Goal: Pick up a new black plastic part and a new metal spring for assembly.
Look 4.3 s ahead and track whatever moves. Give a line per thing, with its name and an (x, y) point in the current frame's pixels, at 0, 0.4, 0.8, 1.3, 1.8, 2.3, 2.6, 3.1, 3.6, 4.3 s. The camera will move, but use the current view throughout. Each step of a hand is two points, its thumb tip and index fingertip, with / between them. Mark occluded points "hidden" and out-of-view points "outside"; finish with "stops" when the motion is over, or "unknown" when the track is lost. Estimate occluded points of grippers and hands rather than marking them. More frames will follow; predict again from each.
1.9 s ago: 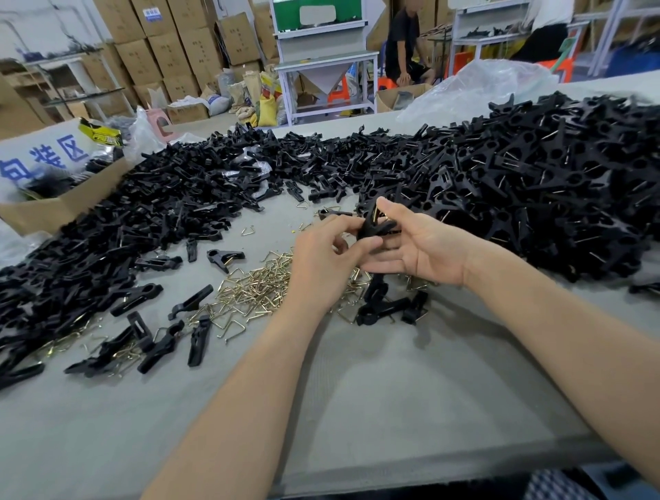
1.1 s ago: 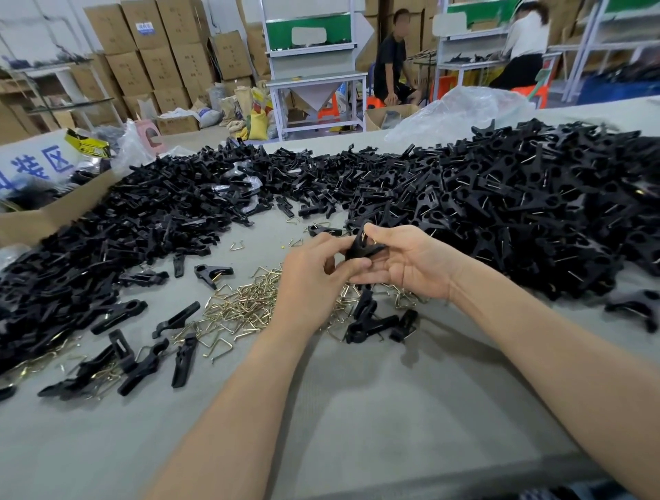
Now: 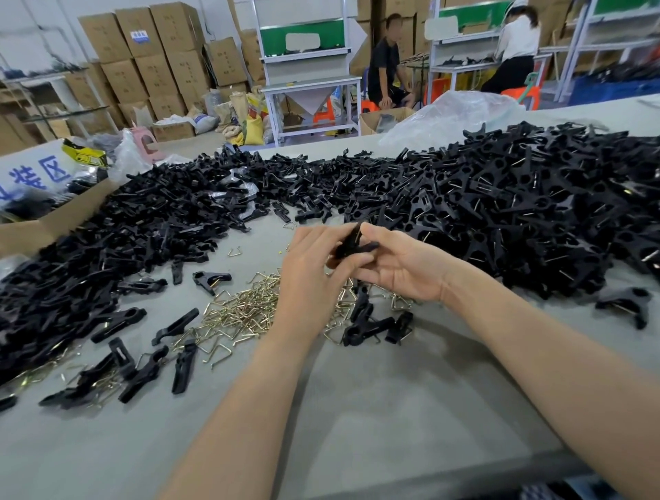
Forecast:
brass wire spring: (361, 241) (364, 238) (365, 236) (366, 232) (367, 228) stops
left hand: (365, 250)/(356, 225) (361, 253)/(350, 227) (362, 252)/(352, 228) (362, 254)/(354, 222) (365, 246)/(360, 214) (360, 250)/(357, 227) (353, 249)/(351, 224) stops
right hand: (356, 228)/(333, 241) (359, 224)/(336, 243) (358, 235)/(336, 244) (357, 238)/(335, 250) (363, 217)/(337, 238) (369, 212)/(333, 239) (365, 217)/(336, 239) (359, 222)/(334, 236) (367, 215)/(329, 244) (371, 213)/(324, 249)

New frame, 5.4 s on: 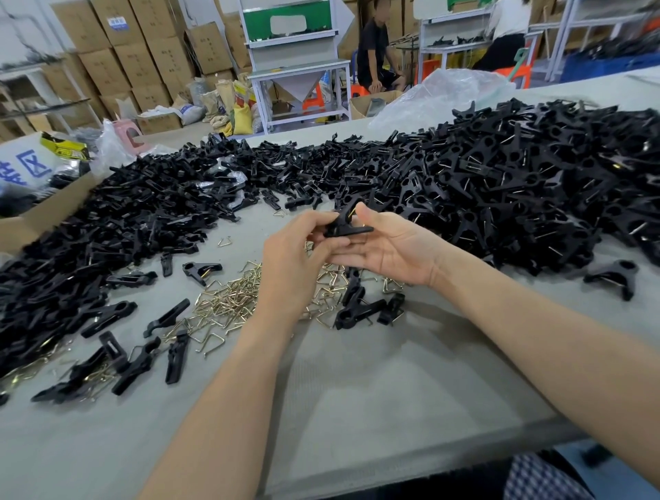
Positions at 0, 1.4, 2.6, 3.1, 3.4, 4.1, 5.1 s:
black plastic clip: (345, 223) (320, 222) (338, 232) (344, 234) (355, 227) (344, 231) (335, 231)
brass wire spring: (352, 214) (392, 204) hidden hidden (365, 222) hidden hidden
left hand: (341, 236)/(337, 216) (326, 234)/(320, 229) (339, 246)/(334, 229) (345, 248)/(342, 230) (352, 241)/(349, 226) (349, 244)/(340, 225) (358, 240)/(349, 212)
right hand: (354, 210)/(319, 226) (386, 193)/(383, 198) (346, 216)/(352, 230) (352, 222)/(359, 231) (359, 212)/(335, 233) (343, 218)/(323, 231) (338, 218)/(315, 233)

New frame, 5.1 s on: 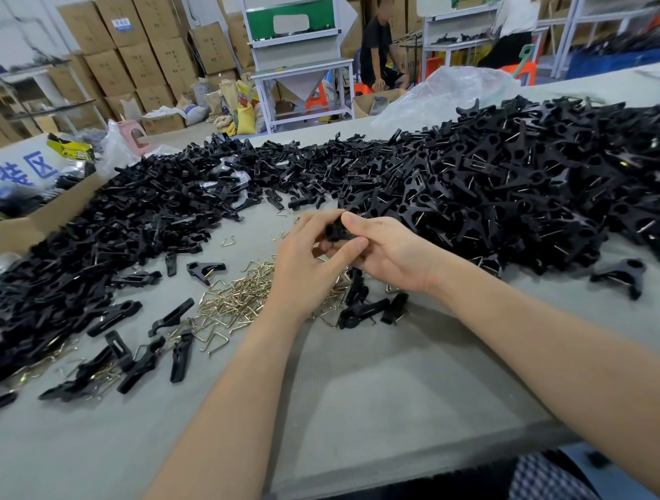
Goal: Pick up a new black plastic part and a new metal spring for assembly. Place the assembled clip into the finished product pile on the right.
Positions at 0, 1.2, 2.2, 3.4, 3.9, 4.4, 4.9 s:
black plastic clip: (338, 230) (343, 227) (349, 221) (337, 220) (355, 215) (416, 160) hidden
black plastic clip half: (205, 271) (205, 271) (205, 271) (205, 271) (205, 271) (227, 263) (244, 224)
left hand: (361, 239)/(352, 211) (356, 237)/(356, 216) (348, 235)/(345, 213) (344, 233)/(346, 214) (333, 232)/(333, 217) (225, 267)/(227, 254) (239, 225)/(244, 214)
right hand: (341, 217)/(318, 232) (344, 225)/(333, 232) (359, 208)/(329, 223) (340, 218)/(337, 213) (346, 221)/(358, 216) (395, 168)/(417, 156) (404, 188)/(433, 138)

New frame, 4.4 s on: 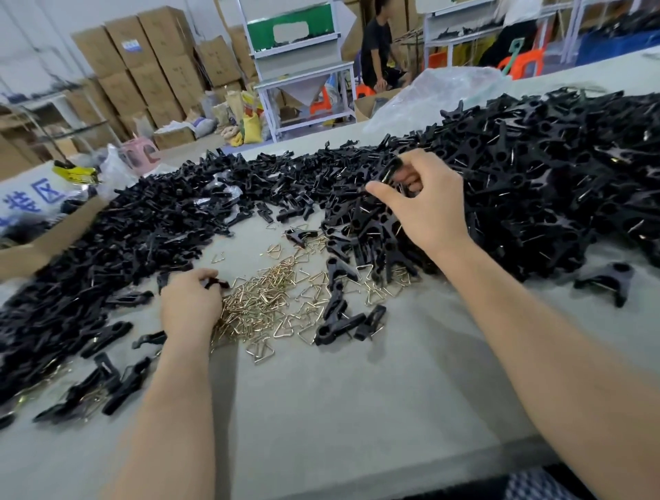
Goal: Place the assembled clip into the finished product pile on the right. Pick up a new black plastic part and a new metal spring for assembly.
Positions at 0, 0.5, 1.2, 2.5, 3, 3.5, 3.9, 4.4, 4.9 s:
black plastic clip half: (211, 281) (217, 246) hidden (191, 258) (291, 246) (308, 242) (321, 240) (336, 237) (301, 249)
black plastic clip half: (155, 286) (155, 286) (155, 286) (155, 286) (155, 286) (182, 272) (202, 262) (289, 282) (291, 280)
left hand: (213, 285)/(215, 271) (219, 245)/(222, 234) (188, 305)/(194, 292) (199, 260)/(198, 254) (293, 248)/(298, 242) (174, 280)/(161, 278) (193, 252)/(198, 246) (277, 226)/(259, 180) (259, 222)/(257, 204)
right hand: (366, 181)/(389, 167) (382, 199)/(408, 147) (369, 224)/(366, 202) (306, 260)/(296, 260) (282, 268)/(289, 244) (370, 157)/(362, 176) (327, 230)/(319, 231) (323, 241)/(328, 226) (298, 251)/(295, 234)

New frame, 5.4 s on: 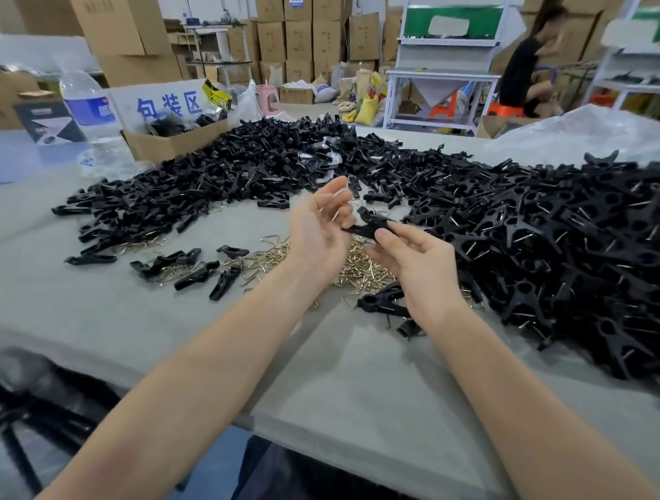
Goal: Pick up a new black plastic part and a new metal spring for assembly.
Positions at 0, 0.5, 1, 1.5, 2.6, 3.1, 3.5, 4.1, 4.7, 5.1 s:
black plastic clip half: (371, 226) (404, 213) (412, 210) (405, 220) (392, 218) (397, 227) (401, 229) (404, 236) (413, 228) (409, 230)
black plastic clip half: (370, 241) (384, 228) (389, 215) (392, 222) (386, 208) (392, 216) (396, 219) (398, 227) (408, 219) (404, 219)
brass wire spring: hidden hidden hidden hidden hidden (426, 216) (424, 218) (421, 217) (417, 215) (411, 218)
left hand: (339, 203)/(348, 185) (392, 223)/(396, 225) (390, 222)/(387, 207) (396, 233)/(402, 218) (387, 230)/(382, 208) (393, 240)/(392, 218) (394, 244)/(396, 221) (393, 248)/(395, 225) (402, 240)/(404, 215) (402, 243)/(403, 223)
right hand: (377, 235)/(379, 225) (403, 224)/(407, 204) (411, 224)/(418, 203) (411, 227)/(403, 205) (440, 219)/(438, 212) (429, 213)/(430, 210) (429, 219)/(432, 215) (412, 228)/(413, 225) (417, 207)/(384, 224) (411, 210)/(380, 228)

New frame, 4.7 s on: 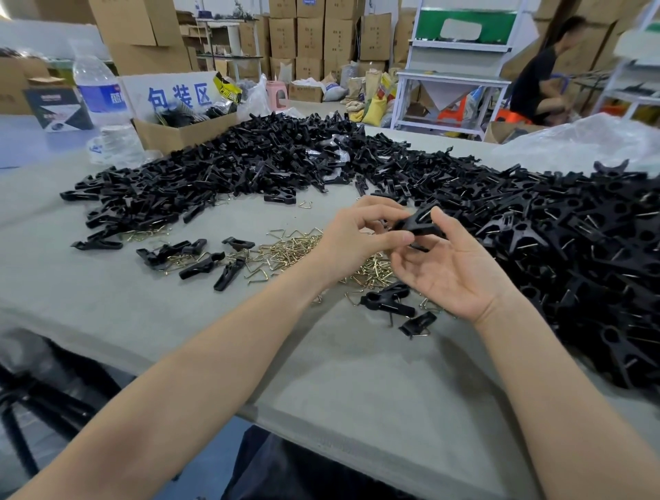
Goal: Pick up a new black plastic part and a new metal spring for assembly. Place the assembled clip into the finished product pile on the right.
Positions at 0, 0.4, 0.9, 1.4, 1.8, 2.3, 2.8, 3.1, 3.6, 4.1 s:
black plastic clip half: (421, 228) (416, 230) (409, 236) (414, 236) hidden hidden hidden hidden hidden hidden
black plastic clip half: (418, 218) (413, 219) (405, 229) (410, 229) hidden hidden hidden hidden hidden hidden
black plastic clip half: hidden hidden hidden hidden (321, 187) (335, 197) (388, 259) (390, 259) (392, 259) (409, 242)
black plastic clip half: hidden hidden hidden hidden hidden hidden hidden hidden (237, 252) (308, 186)
left hand: (408, 239)/(412, 215) (408, 242)/(411, 223) (415, 247)/(420, 214) (413, 246)/(417, 213) (309, 212)/(319, 186) (339, 193)/(344, 185) (376, 229)/(388, 213) (301, 256)/(316, 244) (236, 257)/(251, 248) (307, 189)/(314, 183)
right hand: (426, 207)/(391, 223) (420, 210)/(387, 226) (410, 217)/(390, 224) (410, 216)/(394, 219) (502, 233)/(511, 179) (401, 225)/(413, 194) (438, 226)/(433, 193) (371, 262)/(365, 246) (401, 254)/(379, 247) (403, 244)/(389, 230)

